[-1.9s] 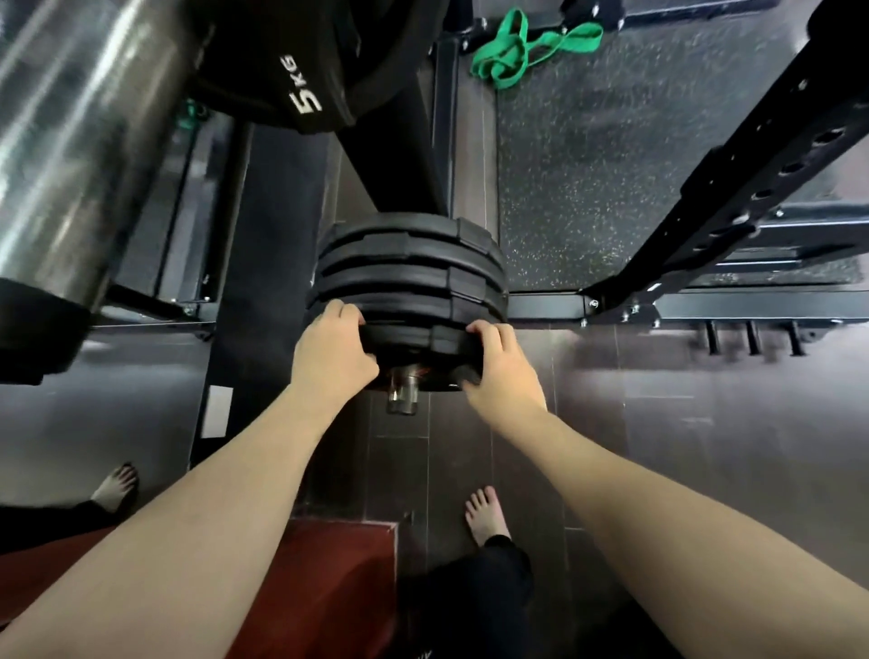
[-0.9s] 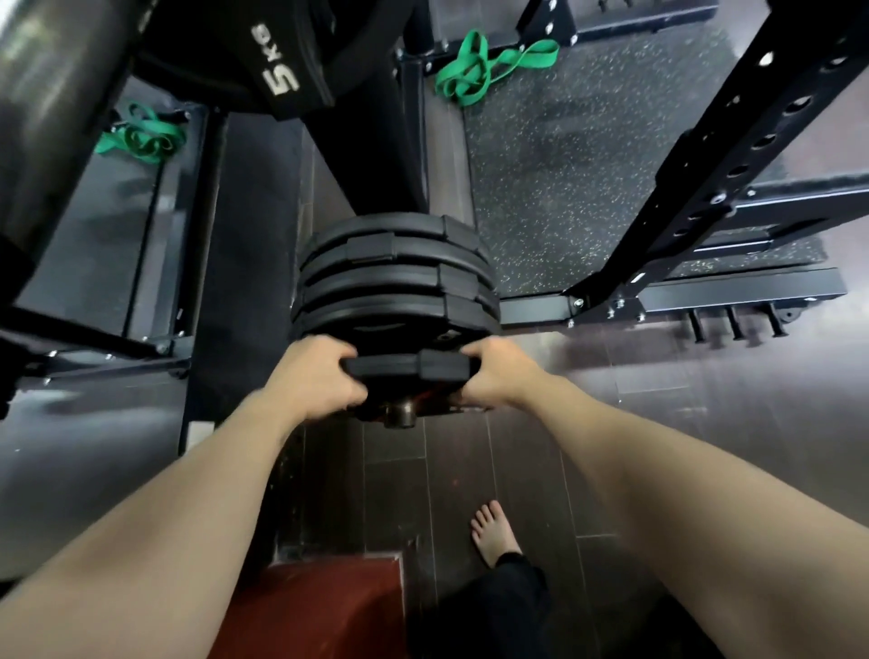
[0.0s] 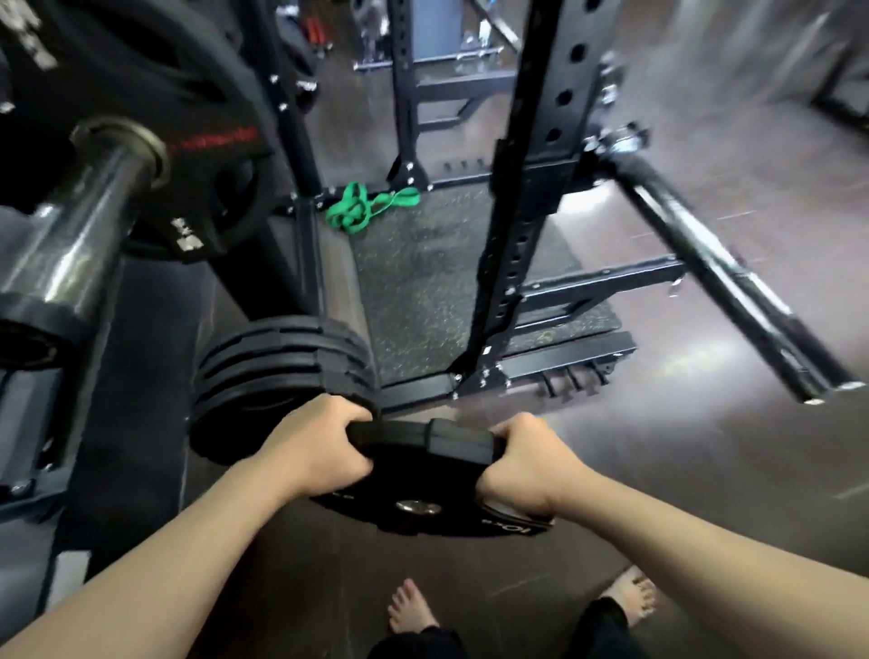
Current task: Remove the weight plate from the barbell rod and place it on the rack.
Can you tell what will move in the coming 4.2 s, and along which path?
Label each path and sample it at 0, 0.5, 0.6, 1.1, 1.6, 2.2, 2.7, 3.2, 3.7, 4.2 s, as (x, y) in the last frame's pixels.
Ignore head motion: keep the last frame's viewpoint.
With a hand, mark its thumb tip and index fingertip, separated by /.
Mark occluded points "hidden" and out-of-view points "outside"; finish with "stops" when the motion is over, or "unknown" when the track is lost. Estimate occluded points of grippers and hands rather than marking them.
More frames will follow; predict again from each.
black 10 kg weight plate: (424, 482) (756, 408) (813, 406) (861, 402) (861, 381) (739, 259) (642, 165) (632, 162) stops
left hand: (364, 456)/(367, 451) (732, 338)/(726, 333) (799, 334)/(814, 331) outside outside (764, 193)/(770, 197) (648, 94)/(643, 91) (623, 102)/(626, 77) (376, 321)/(390, 307) (239, 415)/(217, 392)
right hand: (490, 478)/(493, 480) outside outside outside outside (845, 209)/(826, 199) (718, 107)/(708, 101) (706, 104)/(694, 84) (489, 285)/(480, 274) (359, 410)/(361, 397)

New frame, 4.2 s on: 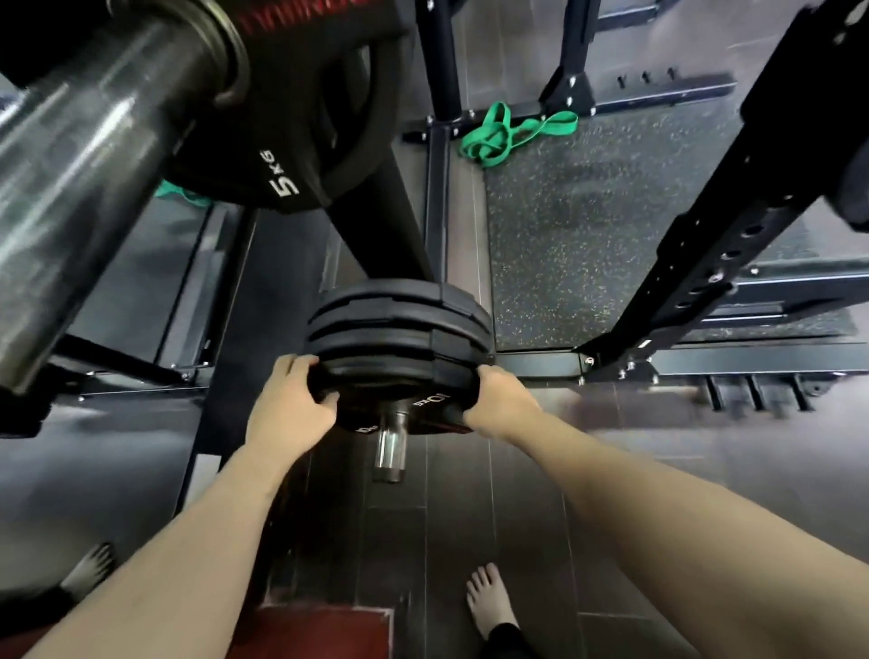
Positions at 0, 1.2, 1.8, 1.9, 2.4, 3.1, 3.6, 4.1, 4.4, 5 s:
black 10 kg weight plate: (396, 391) (392, 403) (395, 432) (392, 433) (389, 484) outside hidden hidden hidden hidden
left hand: (337, 395)/(318, 361) (344, 402)/(332, 397) (368, 432)/(359, 429) (356, 440)/(349, 437) (338, 498)/(333, 489) outside unknown
right hand: (472, 413)/(477, 394) (451, 423)/(454, 417) (439, 456)/(446, 446) (439, 454)/(448, 449) (439, 501)/(444, 492) outside unknown

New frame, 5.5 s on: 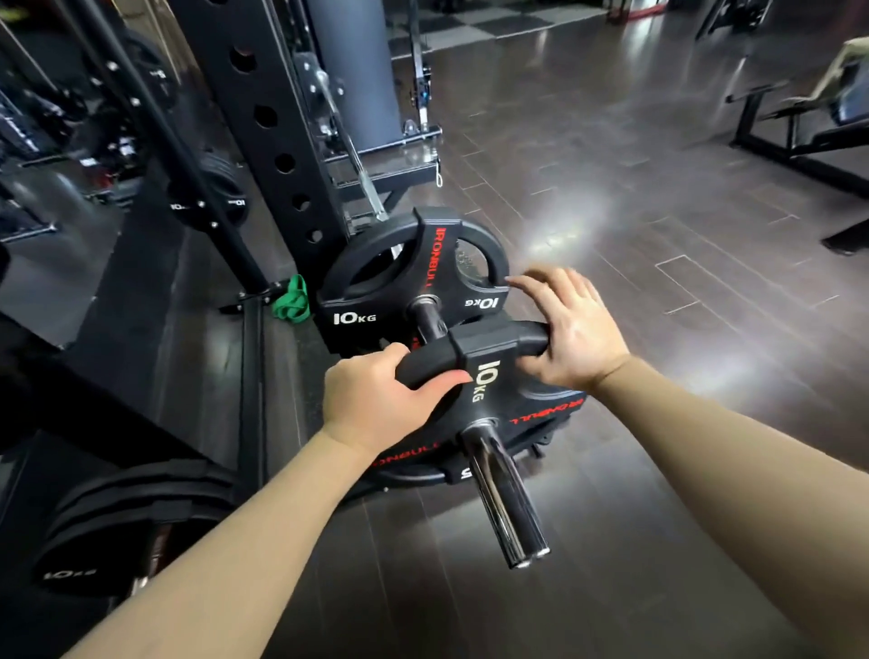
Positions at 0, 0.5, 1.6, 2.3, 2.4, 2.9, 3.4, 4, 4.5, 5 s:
black 10 kg weight plate: (472, 405) (454, 377) (426, 304) stops
black 10 kg weight plate: (147, 546) (147, 546) (147, 546) (145, 541) (149, 541) (152, 543) (147, 576) (138, 619) outside outside
left hand: (461, 365)/(396, 383) (428, 323)/(394, 307) (259, 408)/(262, 374) (77, 566)/(68, 527) (74, 570)/(69, 531) (80, 557)/(70, 539) (88, 586)/(91, 574) (67, 639)/(58, 637) outside (192, 655)/(177, 650)
right hand: (519, 351)/(516, 282) (533, 337)/(549, 282) (316, 400)/(320, 374) (207, 531)/(217, 506) (203, 536)/(219, 512) (189, 538)/(217, 516) (180, 579)/(194, 564) (181, 620)/(191, 612) (179, 639)/(199, 628) outside

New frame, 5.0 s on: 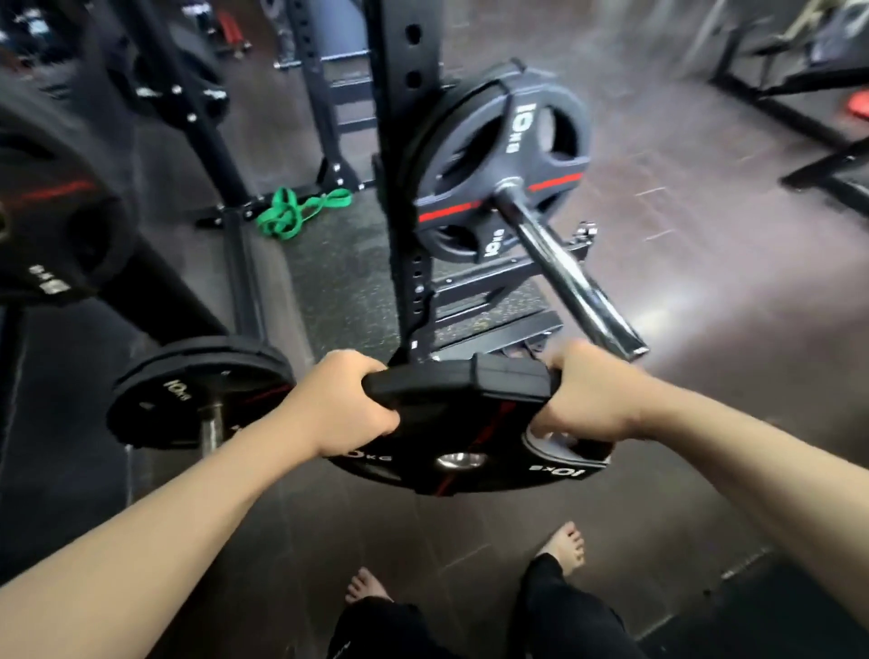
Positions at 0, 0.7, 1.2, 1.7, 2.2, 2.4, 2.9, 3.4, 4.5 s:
black 10 kg weight plate: (464, 435) (682, 356) (673, 351) (641, 309) (548, 215) (542, 208) (533, 208) (516, 199) (487, 214)
left hand: (387, 418)/(374, 414) (612, 335)/(594, 331) (621, 318)/(608, 326) (618, 294)/(606, 297) (522, 168)/(512, 131) (516, 157)/(519, 110) (515, 144)/(514, 118) (509, 119)/(527, 113) (201, 367)/(197, 346)
right hand: (547, 429)/(561, 416) (760, 345)/(799, 325) (740, 311)/(773, 292) (716, 269)/(729, 265) (605, 159)/(593, 123) (599, 148)/(596, 92) (598, 159)/(587, 106) (577, 152)/(578, 98) (298, 353)/(303, 357)

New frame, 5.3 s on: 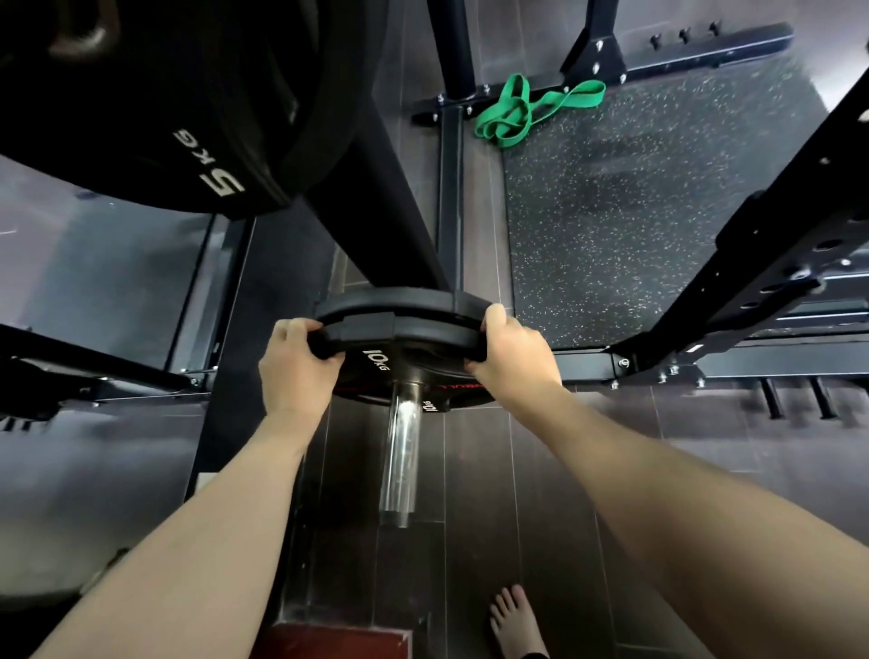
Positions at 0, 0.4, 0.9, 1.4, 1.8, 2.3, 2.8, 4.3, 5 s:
black 10 kg weight plate: (406, 364) (405, 369) (405, 372) (407, 376) (406, 383) (401, 456) (417, 553) outside outside
left hand: (341, 353)/(318, 331) (342, 361)/(320, 336) (346, 362)/(324, 340) (351, 380)/(348, 367) (347, 387)/(346, 379) (340, 471)/(337, 459) (340, 609)/(324, 604) unknown
right hand: (469, 360)/(489, 331) (475, 370)/(492, 344) (486, 368)/(480, 359) (485, 386)/(468, 372) (453, 392)/(470, 392) (457, 482)/(467, 474) (494, 609)/(514, 595) unknown

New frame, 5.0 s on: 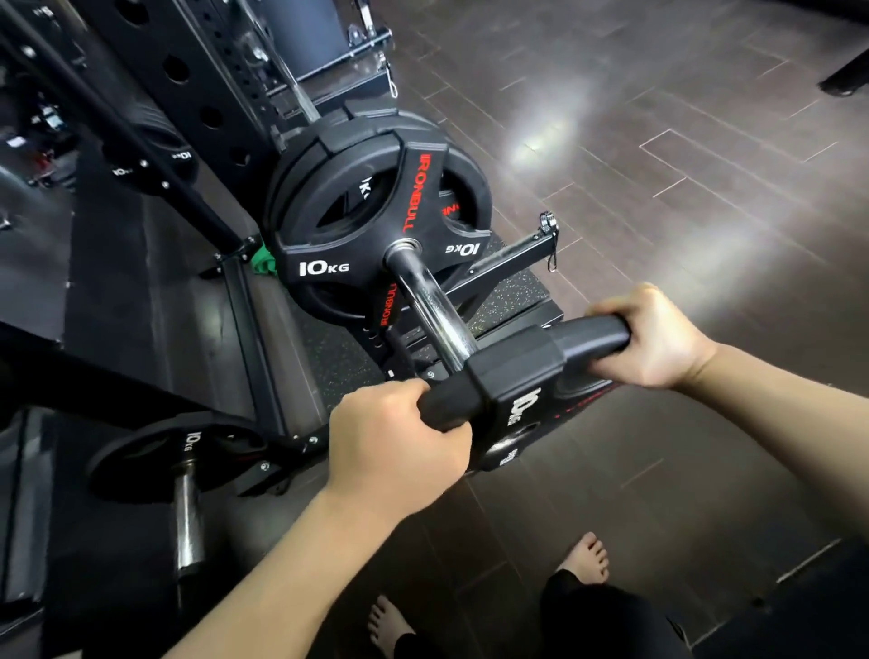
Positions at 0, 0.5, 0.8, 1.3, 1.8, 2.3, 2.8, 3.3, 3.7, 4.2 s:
black 10 kg weight plate: (509, 401) (451, 324) (448, 316) (438, 313) (424, 277) (433, 268) (438, 283) stops
left hand: (444, 422)/(416, 433) (383, 269)/(373, 255) (379, 243)/(394, 213) (373, 297)/(337, 247) (337, 249)/(313, 204) (355, 261)/(320, 204) (46, 369)/(38, 354) outside outside outside
right hand: (589, 351)/(599, 352) (502, 240)/(510, 235) (499, 233)/(500, 200) (490, 240)/(535, 219) (462, 207)/(501, 183) (460, 241)/(495, 201) (33, 315)/(11, 292) outside outside outside

